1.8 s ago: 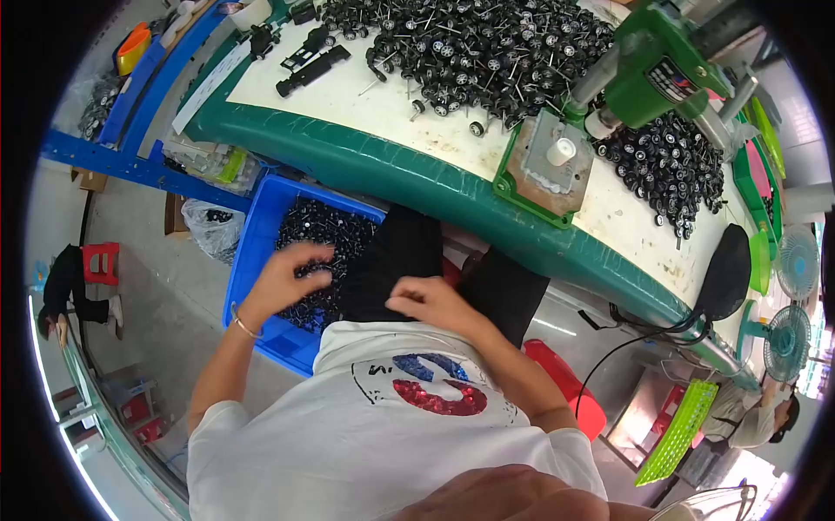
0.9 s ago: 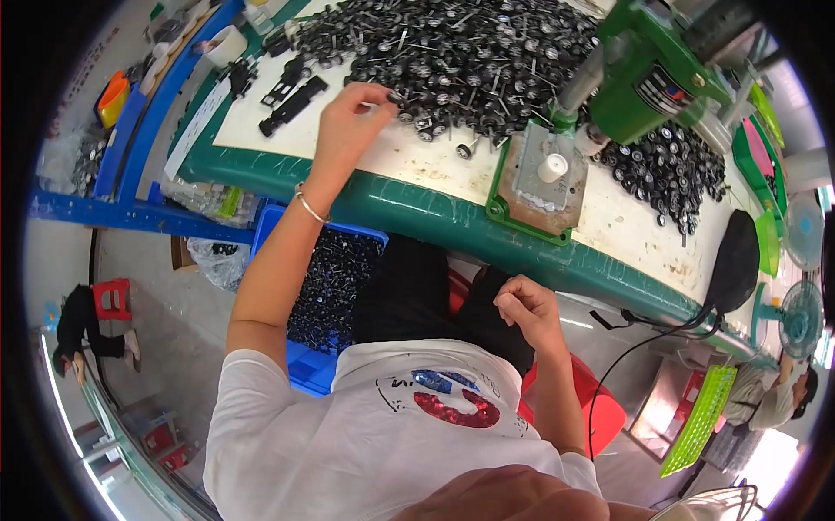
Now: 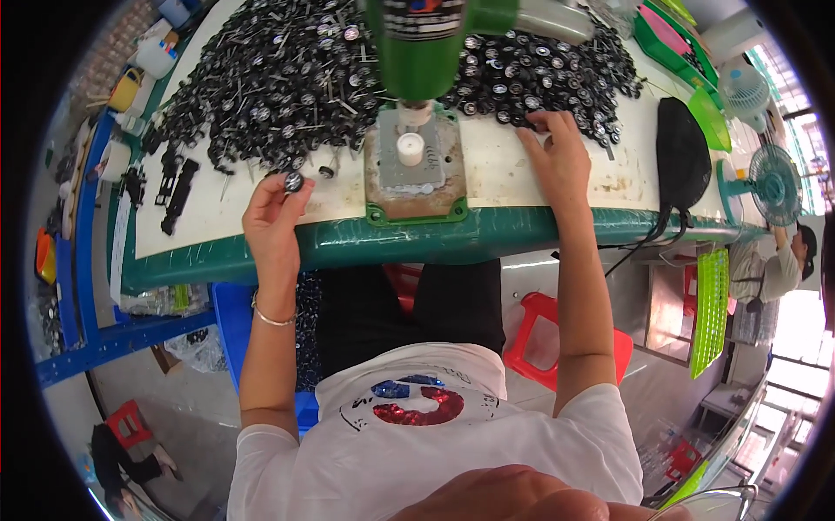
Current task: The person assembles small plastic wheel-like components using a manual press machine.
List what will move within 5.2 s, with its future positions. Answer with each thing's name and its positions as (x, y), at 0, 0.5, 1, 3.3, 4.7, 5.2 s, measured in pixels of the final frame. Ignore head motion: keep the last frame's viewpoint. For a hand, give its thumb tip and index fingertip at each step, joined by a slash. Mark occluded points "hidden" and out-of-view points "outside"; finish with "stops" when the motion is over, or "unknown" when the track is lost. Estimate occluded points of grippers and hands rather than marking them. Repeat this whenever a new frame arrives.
black wheel with metal axle: (294, 182) (339, 154) (388, 120) hidden hidden hidden
small black plastic wheel: (535, 126) (465, 123) (416, 138) (426, 148) hidden hidden
left hand: (302, 187)/(293, 177) (342, 170)/(337, 158) (385, 134)/(382, 126) (429, 136)/(422, 132) (384, 133)/(380, 135) (379, 134)/(376, 138)
right hand: (525, 132)/(534, 122) (468, 136)/(467, 117) (421, 151)/(421, 128) unknown

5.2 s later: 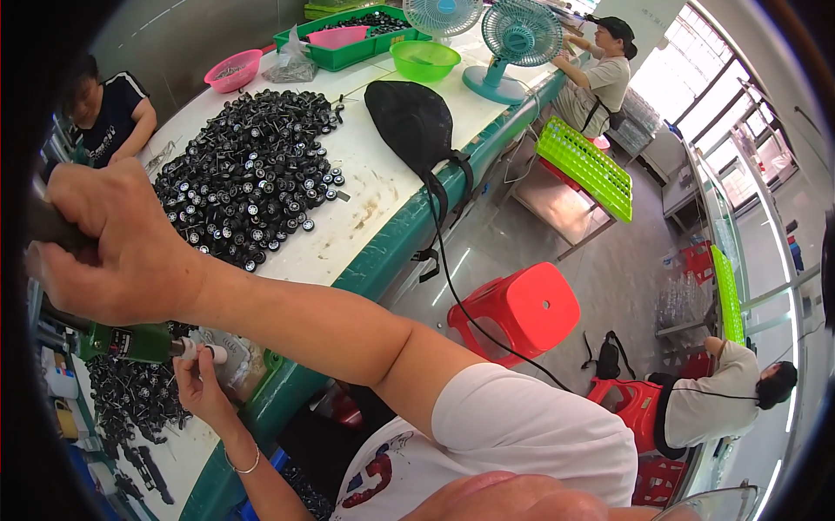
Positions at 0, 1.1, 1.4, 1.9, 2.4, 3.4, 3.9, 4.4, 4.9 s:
metal press lever handle: (47, 221) hidden hidden hidden (76, 113) (108, 230) (118, 221) (128, 214) (139, 228)
black wheel with metal axle: hidden hidden hidden hidden hidden (184, 439) (184, 420) (162, 412) (172, 392)
left hand: (203, 353)/(204, 356) (210, 356)/(206, 353) (211, 356)/(208, 353) (210, 354)/(207, 355) (203, 352)/(203, 355) (180, 438)/(168, 424) (202, 406)/(195, 410) (172, 387)/(177, 385) (188, 365)/(185, 353)
right hand: (46, 259)/(79, 242) (43, 262)/(63, 251) (43, 252)/(68, 239) unknown

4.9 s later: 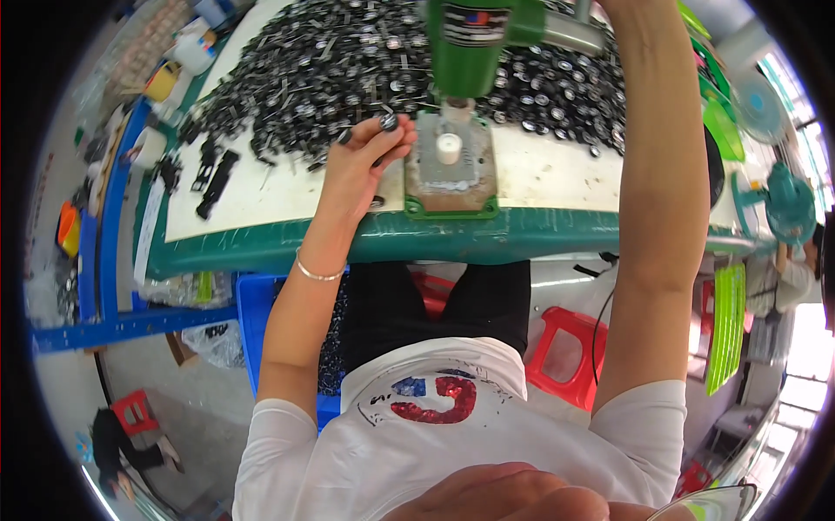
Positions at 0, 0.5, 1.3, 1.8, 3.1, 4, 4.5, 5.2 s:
metal press lever handle: (583, 8) outside outside outside hidden hidden outside hidden
black wheel with metal axle: (346, 135) (330, 144) (362, 163) (409, 145) (408, 135) (406, 140) (399, 133) (361, 169)
black wheel with metal axle: (389, 122) (364, 101) (401, 130) (454, 124) hidden hidden (437, 106) (361, 159)
left hand: (395, 131)/(400, 121) (378, 114)/(381, 106) (404, 143)/(409, 134) (450, 142)/(445, 128) (459, 134)/(459, 124) (454, 138)/(455, 126) (441, 125)/(442, 107) (384, 163)/(369, 159)

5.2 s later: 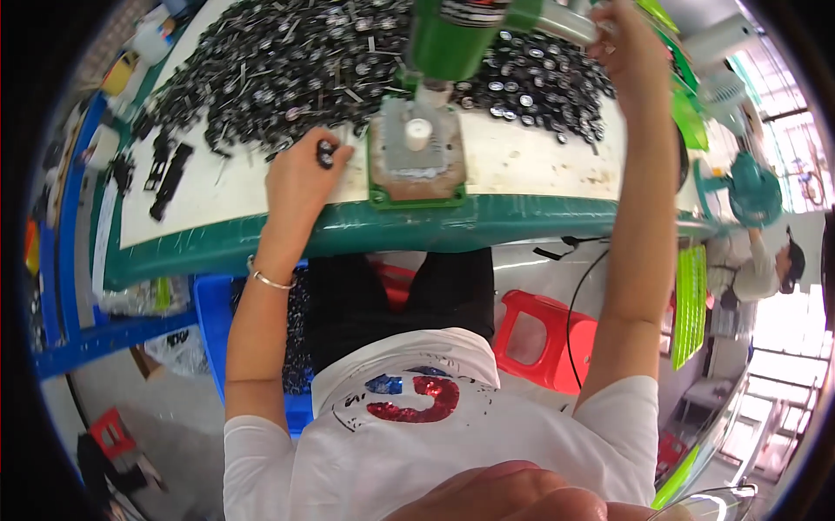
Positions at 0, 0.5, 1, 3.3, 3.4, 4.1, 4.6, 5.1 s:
metal press lever handle: hidden hidden outside (626, 23) (617, 13) (632, 9) hidden hidden
black wheel with metal axle: (325, 156) (309, 155) (323, 155) (387, 123) (391, 123) (366, 132) (357, 140) (358, 144)
black wheel with metal axle: (325, 146) (342, 137) (343, 135) (410, 115) (413, 114) (388, 120) (371, 125) (371, 130)
small black plastic wheel: hidden (511, 115) (418, 123) (426, 134) (427, 134) (414, 133) (405, 132) (407, 133)
left hand: (349, 150)/(333, 146) (349, 150)/(348, 120) (370, 149)/(365, 135) (432, 125)/(427, 109) (433, 125)/(429, 111) (417, 125)/(408, 117) (400, 122)/(403, 109) (401, 124)/(404, 111)
right hand: (607, 5)/(591, 8) (506, 123)/(510, 117) (427, 134)/(422, 117) unknown

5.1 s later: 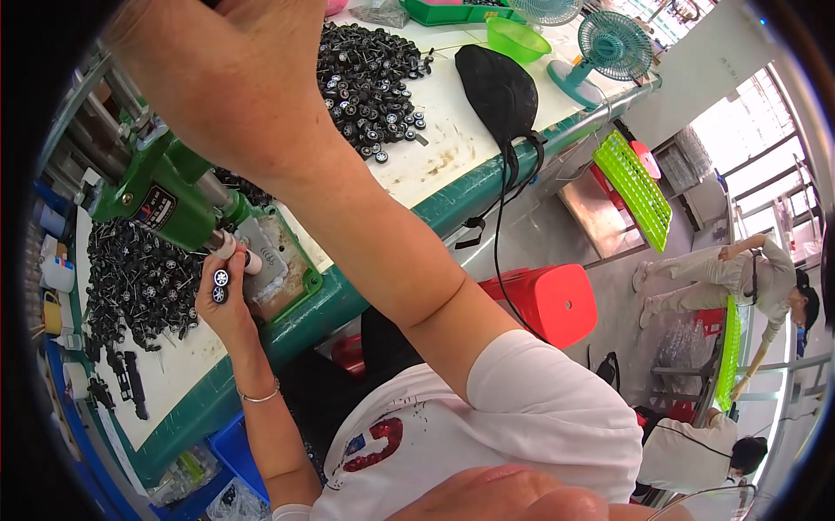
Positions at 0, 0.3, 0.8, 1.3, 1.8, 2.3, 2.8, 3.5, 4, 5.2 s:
metal press lever handle: hidden hidden (91, 231) (203, 52) (247, 14) (248, 28) (249, 41) (249, 41) (249, 41) (251, 24)
black wheel with metal axle: (219, 294) (220, 291) (242, 278) (227, 276) (194, 315) (214, 295) (217, 283) (222, 282) (191, 293) (221, 261)
black wheel with metal axle: (221, 277) (222, 275) (247, 260) (225, 259) (194, 304) (213, 286) (216, 276) (220, 274) (189, 281) (224, 247)
black wheel with metal axle: hidden hidden hidden hidden (196, 296) (209, 282) (221, 271) (227, 272) (192, 266) (233, 235)
small black plastic wheel: hidden hidden hidden hidden hidden hidden (302, 189) (240, 260) (247, 253) (251, 254)
left hand: (237, 256)/(233, 244) (241, 255)/(237, 246) (261, 249)/(253, 239) (239, 247)/(236, 240) (208, 289)/(211, 286) (218, 290)/(209, 289) (226, 277)/(214, 273) (228, 280)/(219, 275) (209, 265)/(202, 260) (252, 238)/(241, 226)

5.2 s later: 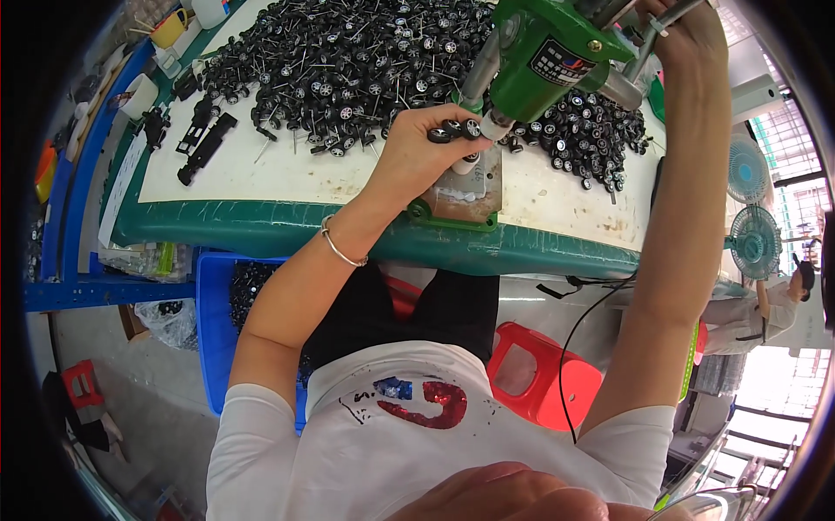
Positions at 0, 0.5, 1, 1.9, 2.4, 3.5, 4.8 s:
metal press lever handle: (648, 42) (656, 59) (668, 92) (651, 40) (636, 65) stops
black wheel with metal axle: (438, 134) (432, 138) (426, 142) (311, 216) hidden hidden hidden
black wheel with metal axle: (453, 128) (447, 131) (441, 134) (313, 202) hidden hidden hidden
black wheel with metal axle: (471, 129) (464, 132) (458, 135) (311, 191) hidden hidden hidden
small black plastic wheel: hidden hidden hidden hidden hidden (526, 137) (465, 150)
left hand: (488, 147)/(483, 129) (481, 147)/(478, 129) (475, 148)/(472, 131) (325, 157)/(316, 176) (250, 232)/(249, 222) (399, 133)/(388, 118) (374, 168)/(383, 155)

